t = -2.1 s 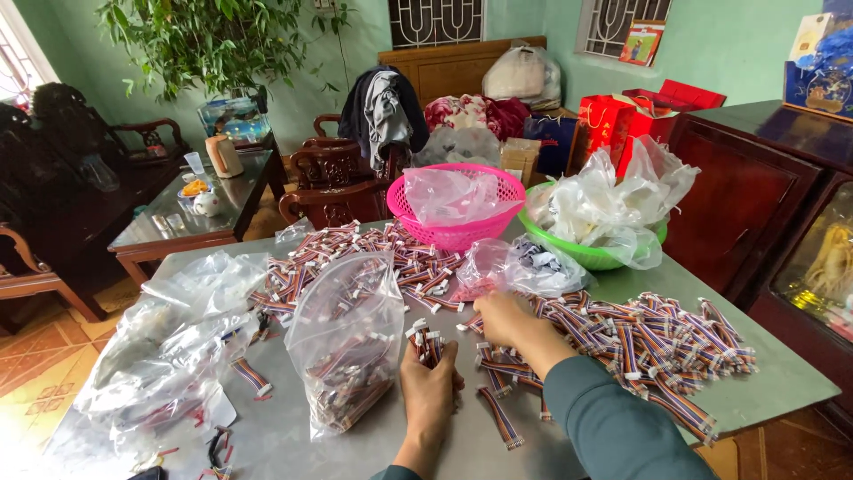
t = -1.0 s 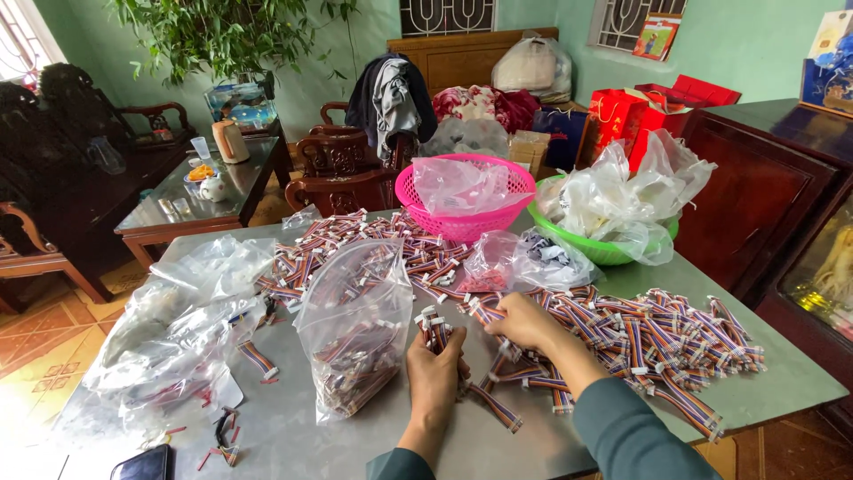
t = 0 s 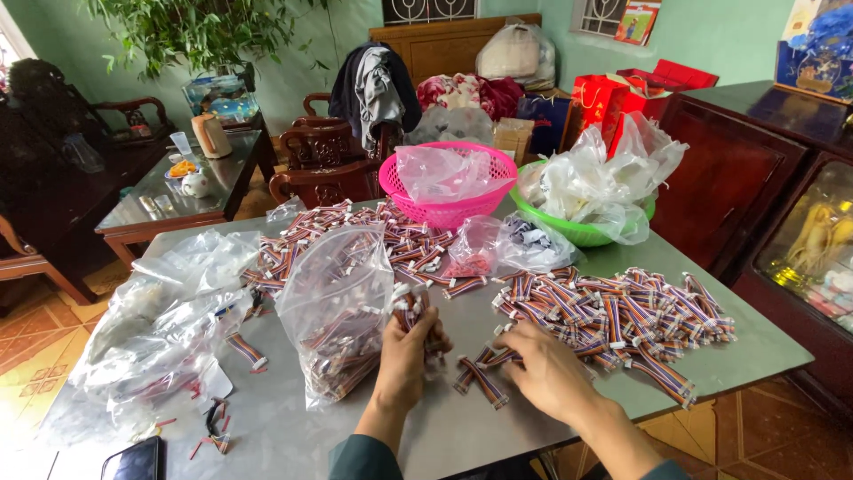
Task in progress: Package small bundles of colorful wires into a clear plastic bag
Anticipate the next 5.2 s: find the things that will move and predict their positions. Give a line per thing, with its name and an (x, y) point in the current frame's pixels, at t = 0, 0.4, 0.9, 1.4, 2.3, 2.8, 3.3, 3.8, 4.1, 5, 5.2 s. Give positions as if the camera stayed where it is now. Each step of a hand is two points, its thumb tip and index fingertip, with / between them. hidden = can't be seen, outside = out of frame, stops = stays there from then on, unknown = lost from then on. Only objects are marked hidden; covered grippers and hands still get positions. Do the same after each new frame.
bundle of colorful wires: (420, 323) (452, 346) (473, 341) (440, 340) (428, 338) (429, 326) (409, 328) (424, 338) (424, 337) (431, 341) (430, 341)
left hand: (434, 308)/(429, 317) (482, 369)/(449, 369) (467, 358)/(456, 352) (452, 323)/(453, 326) (456, 327)/(450, 324) (453, 315)/(451, 316) (420, 314)/(422, 319) (433, 320)/(434, 322) (434, 319)/(441, 328) (443, 320)/(453, 336) (443, 321)/(453, 338)
right hand: (507, 367)/(496, 345) (491, 340)/(491, 337) (562, 318)/(561, 334) (508, 363)/(524, 341) (496, 326)/(501, 317) (456, 326)/(448, 317) (427, 348)/(432, 342) (454, 315)/(464, 318) (484, 296)/(526, 293) (517, 304)/(524, 307) (508, 303)/(520, 301)

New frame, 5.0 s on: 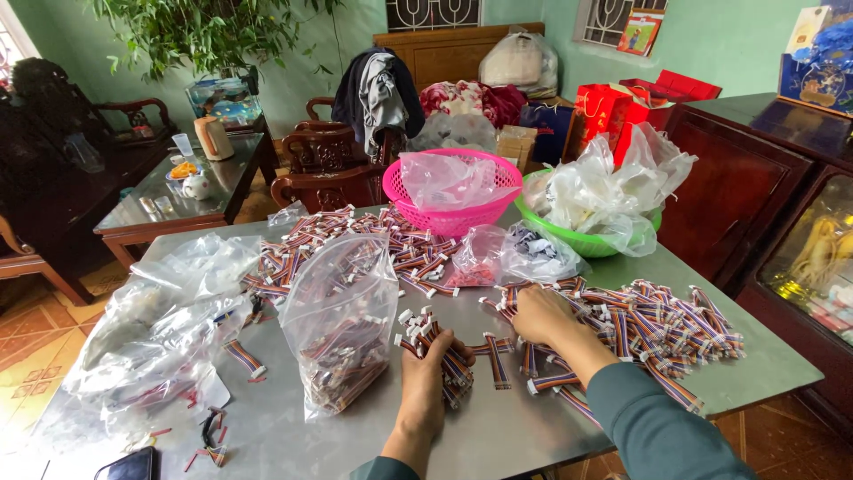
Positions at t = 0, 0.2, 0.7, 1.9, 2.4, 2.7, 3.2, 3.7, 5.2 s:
bundle of colorful wires: (436, 352) (435, 352) (451, 347) (415, 348) (418, 344) (419, 345) (420, 346) (418, 344) (445, 359)
left hand: (449, 331)/(458, 348) (449, 332)/(459, 350) (476, 331)/(471, 339) (433, 329)/(437, 338) (436, 325)/(436, 329) (437, 326)/(434, 332) (437, 326)/(436, 334) (437, 326)/(437, 334) (465, 343)/(461, 338)
right hand: (523, 315)/(529, 318) (514, 313)/(525, 312) (491, 328)/(492, 328) (470, 316)/(466, 314) (506, 322)/(509, 327) (488, 360)/(501, 341) (503, 345)/(498, 346) (462, 435)/(495, 431) (482, 349)/(497, 360)

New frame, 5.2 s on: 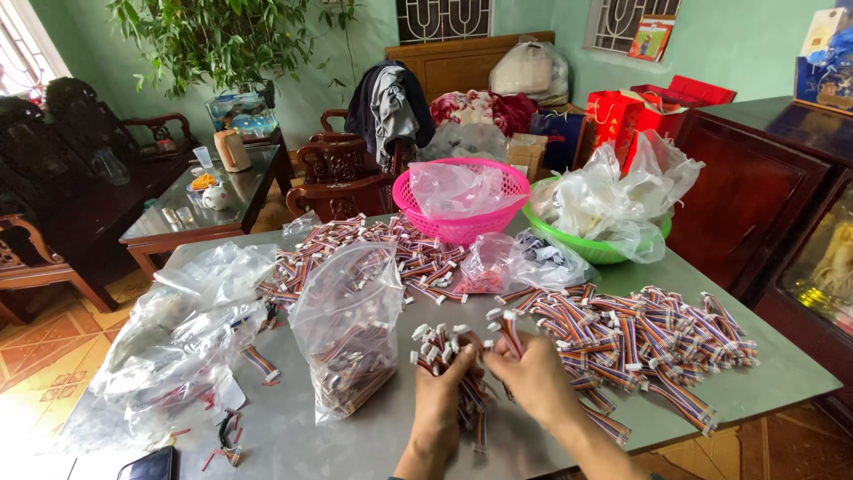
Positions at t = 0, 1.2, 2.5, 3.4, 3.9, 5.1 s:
bundle of colorful wires: (452, 364) (457, 357) (469, 364) (462, 359) (463, 374) (370, 273)
left hand: (471, 348)/(467, 344) (472, 342)/(470, 330) (491, 352)/(484, 343) (495, 351)/(484, 353) (486, 375)/(472, 353) (380, 308)/(373, 290)
right hand: (488, 355)/(502, 365) (474, 336)/(474, 345) (517, 370)/(515, 357) (492, 381)/(485, 373) (456, 386)/(432, 344) (408, 304)/(415, 300)

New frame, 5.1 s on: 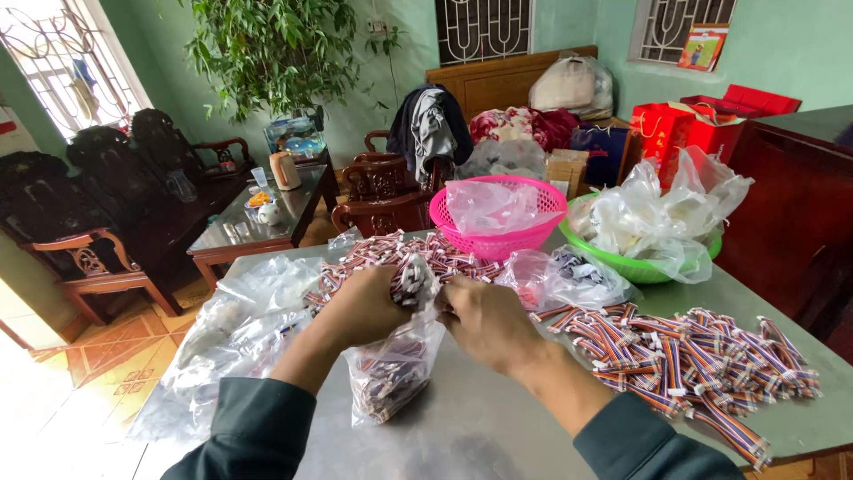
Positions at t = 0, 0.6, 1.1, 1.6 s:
bundle of colorful wires: (408, 285) (414, 319) (418, 342) (431, 336)
left hand: (416, 318)/(410, 301) (419, 321)/(419, 312) (418, 358)/(441, 330) (432, 355)/(429, 314)
right hand: (442, 316)/(449, 312) (425, 316)/(431, 317) (466, 323)/(473, 347) (398, 395)/(395, 353)

